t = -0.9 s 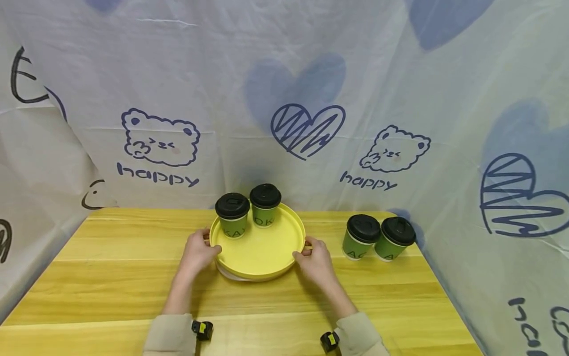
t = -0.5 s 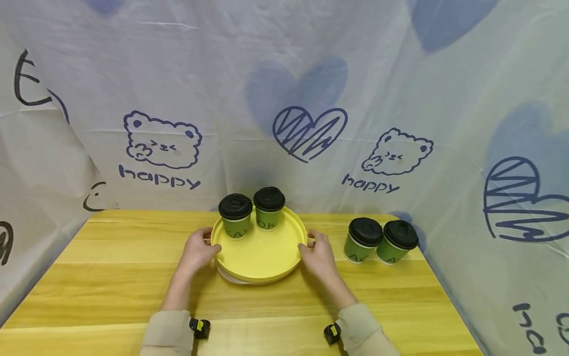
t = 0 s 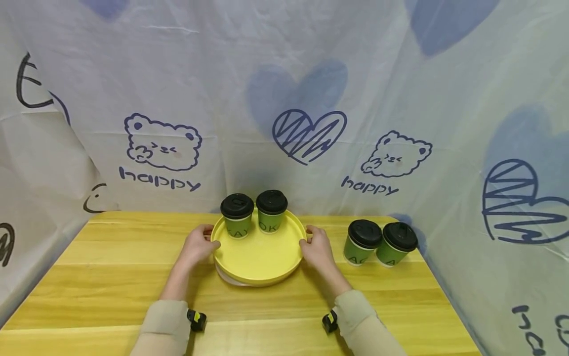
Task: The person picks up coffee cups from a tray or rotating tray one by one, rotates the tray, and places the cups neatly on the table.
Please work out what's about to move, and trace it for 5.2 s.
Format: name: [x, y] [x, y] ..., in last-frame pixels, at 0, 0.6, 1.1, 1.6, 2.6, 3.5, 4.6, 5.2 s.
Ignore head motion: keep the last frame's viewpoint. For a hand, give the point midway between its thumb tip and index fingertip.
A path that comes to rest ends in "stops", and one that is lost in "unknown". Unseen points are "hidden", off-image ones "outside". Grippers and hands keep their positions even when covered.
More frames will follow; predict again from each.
green coffee cup with black lid: [271, 211] [274, 212] [277, 215] [280, 216] [283, 220] [286, 223] [286, 228] [287, 228]
green coffee cup with black lid: [237, 216] [240, 213] [244, 212] [247, 211] [253, 209] [259, 208] [264, 208] [264, 209]
right hand: [302, 229] [302, 235] [301, 240] [299, 246] [303, 236] [301, 244] [302, 242] [297, 233]

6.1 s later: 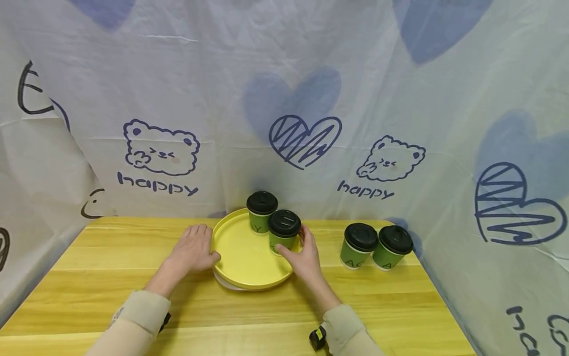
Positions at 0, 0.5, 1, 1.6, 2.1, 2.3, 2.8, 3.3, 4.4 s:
green coffee cup with black lid: [284, 231] [284, 231] [283, 233] [283, 234] [286, 231] [287, 230] [292, 233] [303, 237] [331, 254]
right hand: [289, 231] [284, 228] [282, 229] [283, 230] [286, 227] [287, 227] [293, 230] [303, 233] [330, 250]

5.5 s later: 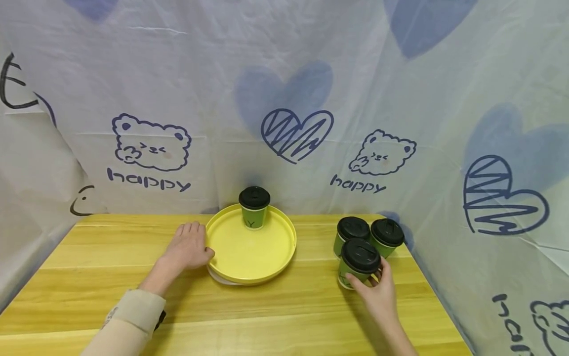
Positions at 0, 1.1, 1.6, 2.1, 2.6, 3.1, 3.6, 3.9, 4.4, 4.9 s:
green coffee cup with black lid: [358, 264] [391, 270] [402, 272] stops
right hand: [355, 259] [387, 264] [399, 268] [403, 270] [407, 266] [410, 250] [381, 230] [353, 219] [311, 218] [292, 226]

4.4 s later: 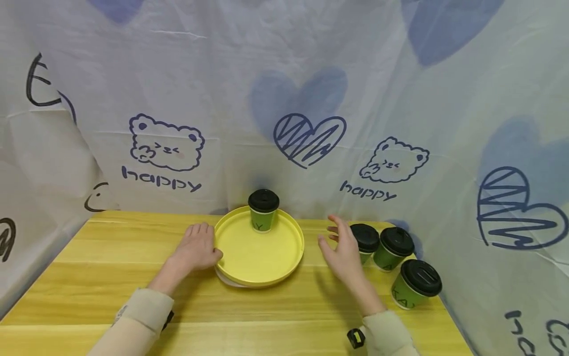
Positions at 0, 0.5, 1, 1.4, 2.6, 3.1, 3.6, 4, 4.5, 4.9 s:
green coffee cup with black lid: [263, 211] [263, 211] [264, 211] [267, 211] [275, 214] [277, 215] [278, 216] [280, 217] stops
right hand: [320, 223] [300, 230] [300, 235] [300, 238] [302, 242] [300, 236] [299, 238] [299, 241] [299, 245] [299, 245]

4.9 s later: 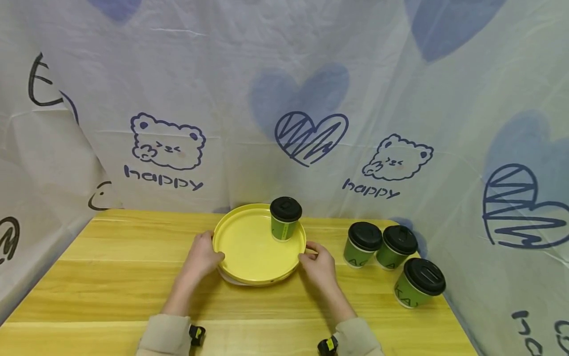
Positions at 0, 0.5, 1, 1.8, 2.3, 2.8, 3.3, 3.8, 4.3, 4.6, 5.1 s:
green coffee cup with black lid: [284, 219] [287, 221] [288, 223] [290, 227] stops
right hand: [301, 244] [302, 237] [301, 239] [299, 248] [303, 247] [303, 230] [295, 223] [290, 221] stops

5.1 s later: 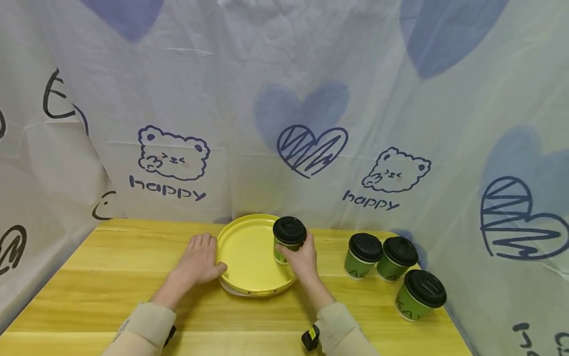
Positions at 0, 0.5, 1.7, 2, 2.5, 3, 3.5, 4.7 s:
green coffee cup with black lid: [289, 239] [288, 238] [300, 235] [305, 237] [316, 246] [325, 254] [335, 265] [368, 284]
right hand: [289, 233] [288, 232] [299, 231] [304, 233] [314, 240] [323, 248] [333, 258] [365, 275]

